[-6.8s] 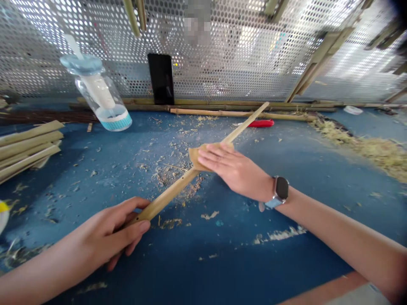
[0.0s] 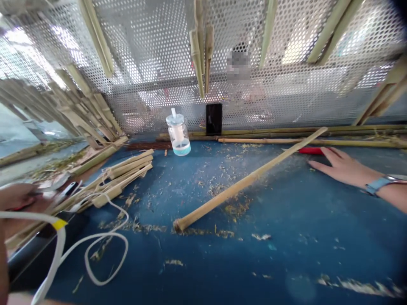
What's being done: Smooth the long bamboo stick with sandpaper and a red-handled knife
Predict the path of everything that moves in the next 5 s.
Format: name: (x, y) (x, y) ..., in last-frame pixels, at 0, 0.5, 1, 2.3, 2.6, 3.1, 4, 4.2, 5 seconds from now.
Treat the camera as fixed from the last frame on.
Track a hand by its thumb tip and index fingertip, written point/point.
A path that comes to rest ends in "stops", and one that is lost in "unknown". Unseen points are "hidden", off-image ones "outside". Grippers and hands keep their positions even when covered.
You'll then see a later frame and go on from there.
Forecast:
long bamboo stick: (249, 180) (249, 180) (251, 171) (225, 197) stops
red-handled knife: (307, 151) (310, 151) (345, 150) (266, 198) (268, 193) (262, 199) (276, 182) (270, 189) (278, 180)
right hand: (310, 157)/(320, 147) (307, 153)/(313, 152) (337, 156)/(354, 158) (267, 199)/(281, 204) (265, 198)/(280, 205) (264, 198)/(281, 205) (270, 191)/(285, 197) (270, 191)/(284, 198) (274, 186)/(289, 193)

